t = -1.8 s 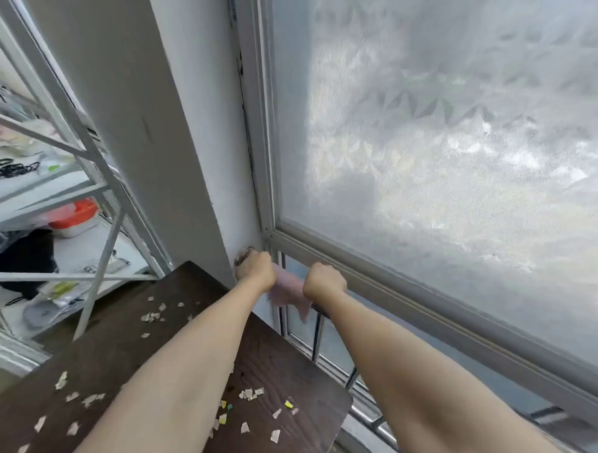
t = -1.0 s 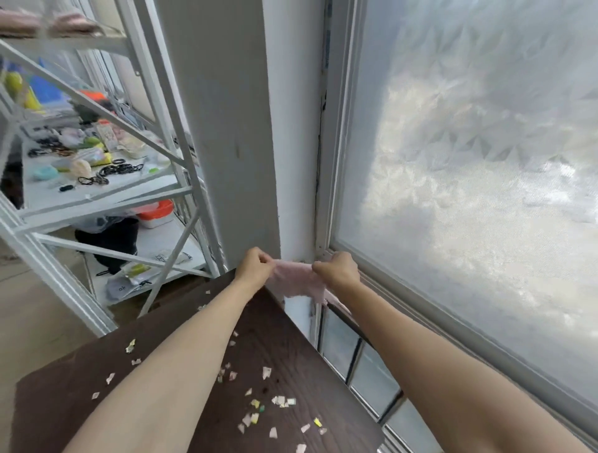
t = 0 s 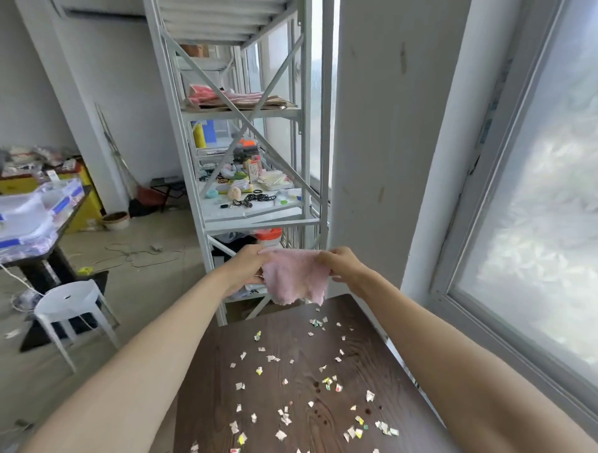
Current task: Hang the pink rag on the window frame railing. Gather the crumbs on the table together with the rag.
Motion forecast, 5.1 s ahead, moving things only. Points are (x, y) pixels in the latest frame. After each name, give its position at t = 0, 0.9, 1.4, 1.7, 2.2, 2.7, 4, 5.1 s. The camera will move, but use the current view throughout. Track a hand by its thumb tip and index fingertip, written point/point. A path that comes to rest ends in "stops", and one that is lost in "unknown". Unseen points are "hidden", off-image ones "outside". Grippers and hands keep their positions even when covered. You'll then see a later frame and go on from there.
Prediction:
pink rag: (295, 275) (275, 283) (282, 317) (291, 338) (318, 351) (352, 312) (306, 317) (287, 309)
paper crumbs: (304, 388) (304, 388) (304, 388) (304, 388) (304, 388) (304, 388) (283, 401) (272, 402)
left hand: (278, 257)/(283, 259) (243, 277)/(252, 277) (262, 298)/(267, 282) (272, 322)/(274, 315) (276, 365)/(276, 358) (281, 378)/(285, 365) (209, 373)/(207, 360) (201, 384)/(206, 364)
right hand: (318, 257)/(319, 269) (302, 284)/(295, 278) (264, 300)/(271, 310) (283, 327)/(284, 336) (318, 342)/(316, 348) (356, 313)/(360, 317) (316, 324)/(313, 317) (294, 313)/(292, 308)

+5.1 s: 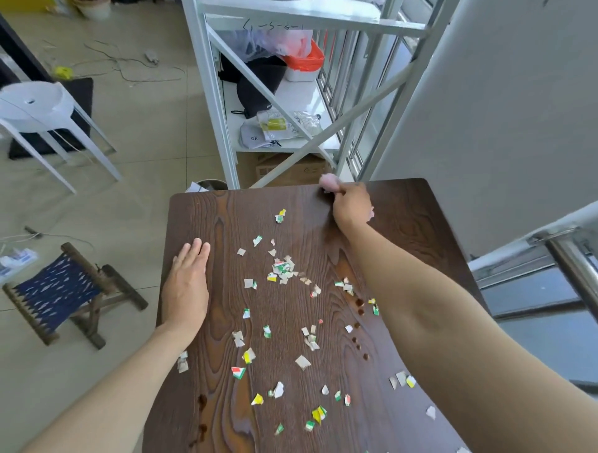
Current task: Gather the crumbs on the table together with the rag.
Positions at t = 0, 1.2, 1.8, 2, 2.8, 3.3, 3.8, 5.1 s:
pink rag: (331, 185) (330, 262) (384, 288) (430, 278) (339, 325) (451, 336) (347, 335) (506, 408)
paper crumbs: (294, 313) (287, 340) (295, 345) (295, 345) (292, 351) (301, 354) (309, 359) (326, 373)
left hand: (195, 270)/(202, 243) (197, 282)/(209, 260) (257, 282)/(269, 262) (287, 284)/(298, 268) (275, 286)/(297, 268) (290, 294)/(308, 279) (289, 295)/(310, 278) (310, 309)/(330, 290)
right hand: (341, 195)/(337, 186) (345, 272)/(335, 261) (395, 283)/(382, 268) (447, 280)/(438, 272) (354, 329)/(347, 317) (463, 353)/(456, 334) (360, 347)/(351, 339) (527, 415)/(511, 398)

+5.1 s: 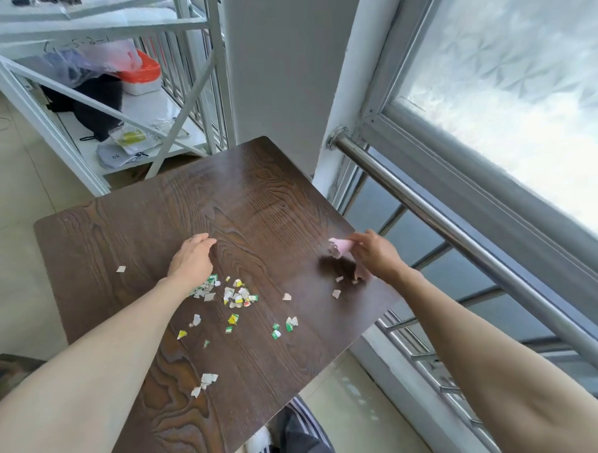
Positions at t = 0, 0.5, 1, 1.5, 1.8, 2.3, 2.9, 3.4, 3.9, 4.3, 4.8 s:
pink rag: (344, 250) (288, 273) (246, 290) (256, 309) (210, 286) (161, 276) (193, 240) (118, 281) (198, 268) (152, 294) (210, 347)
paper crumbs: (234, 295) (233, 297) (203, 293) (197, 294) (182, 294) (142, 285) (145, 283) (135, 301) (132, 302) (120, 309) (117, 312)
left hand: (199, 254)/(212, 237) (200, 256)/(211, 238) (174, 262)/(192, 241) (91, 293)/(93, 266) (82, 300)/(92, 268) (74, 300)/(90, 266) (70, 301)/(85, 264) (72, 303)/(81, 262) (66, 354)/(79, 335) (87, 380)/(94, 365) (93, 400)/(100, 379)
right hand: (353, 246)/(346, 244) (294, 286)/(294, 277) (257, 277)/(246, 272) (259, 318)/(262, 301) (209, 305)/(218, 279) (168, 266)/(159, 266) (202, 234)/(201, 235) (134, 269)/(114, 271) (212, 272)/(204, 265) (155, 284)/(145, 282) (223, 355)/(224, 347)

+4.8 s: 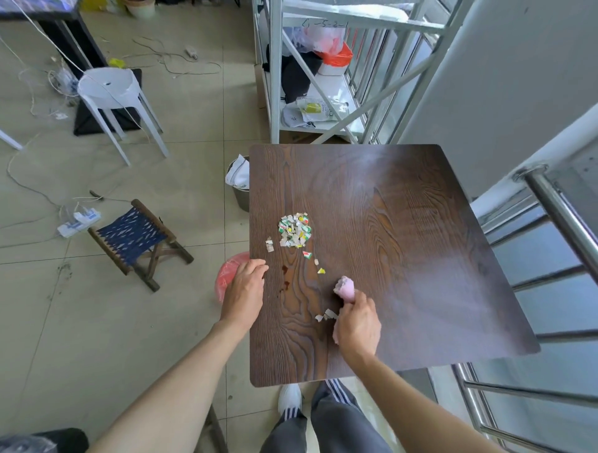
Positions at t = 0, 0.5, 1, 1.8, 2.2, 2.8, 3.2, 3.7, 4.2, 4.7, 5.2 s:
pink rag: (344, 292) (297, 251) (284, 290) (344, 215) (289, 202) (306, 221) (284, 225) (285, 228) (258, 225) (240, 221) (252, 214)
paper crumbs: (294, 231) (291, 229) (291, 231) (291, 231) (282, 231) (273, 239) (266, 241) (268, 242) (252, 249) (238, 282) (238, 282)
left hand: (258, 280)/(266, 269) (257, 280)/(263, 265) (250, 300)/(253, 299) (271, 295)/(274, 279) (275, 286)/(276, 268) (274, 288)/(276, 271) (274, 291)/(277, 274) (272, 290)/(277, 274) (273, 289)/(276, 274) (274, 288)/(276, 274) (272, 285)/(276, 270)
right hand: (354, 303)/(352, 299) (297, 257)/(308, 248) (296, 294)/(301, 294) (353, 222)/(354, 222) (303, 213)/(296, 201) (312, 219)/(307, 211) (287, 229)/(290, 218) (290, 229)/(290, 215) (267, 226)/(266, 214) (254, 220)/(244, 213) (265, 207)/(251, 204)

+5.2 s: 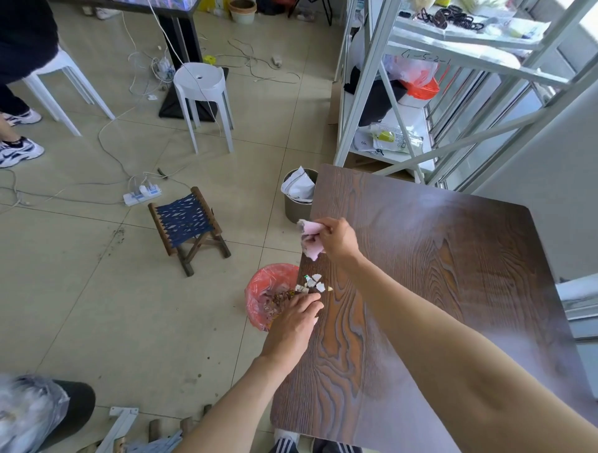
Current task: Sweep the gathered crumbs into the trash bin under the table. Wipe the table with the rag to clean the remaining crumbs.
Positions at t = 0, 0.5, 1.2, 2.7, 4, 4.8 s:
pink rag: (311, 238) (329, 288) (283, 257) (534, 274) (510, 282) (350, 268)
left hand: (314, 318)/(322, 304) (306, 336)/(316, 322) (305, 337)/(319, 318) (417, 309)/(423, 301) (372, 314)/(374, 311) (348, 329)/(356, 313)
right hand: (327, 235)/(312, 228) (343, 288)/(339, 273) (298, 262)/(287, 248) (542, 269)/(541, 274) (527, 293)/(523, 285) (362, 263)/(357, 245)

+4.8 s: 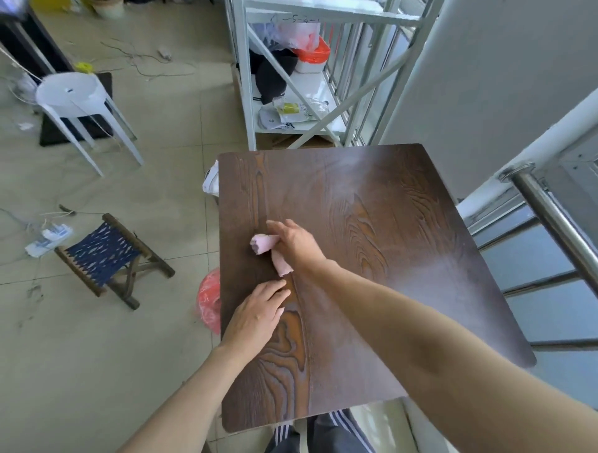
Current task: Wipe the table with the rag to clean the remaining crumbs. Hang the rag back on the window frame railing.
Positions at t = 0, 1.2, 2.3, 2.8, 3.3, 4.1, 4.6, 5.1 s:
pink rag: (271, 250) (224, 251) (211, 250) (202, 256) (172, 271) (186, 257) (282, 221) (418, 214)
left hand: (281, 310)/(287, 292) (209, 284)/(208, 288) (203, 249)/(199, 248) (190, 254)/(190, 253) (160, 269)/(162, 268) (171, 246)/(171, 246) (265, 210)/(263, 214) (413, 182)/(406, 188)
right hand: (281, 242)/(272, 226) (223, 243)/(227, 249) (237, 218)/(207, 245) (211, 240)/(211, 248) (194, 250)/(203, 250) (198, 257)/(198, 260) (301, 205)/(307, 210) (460, 187)/(450, 192)

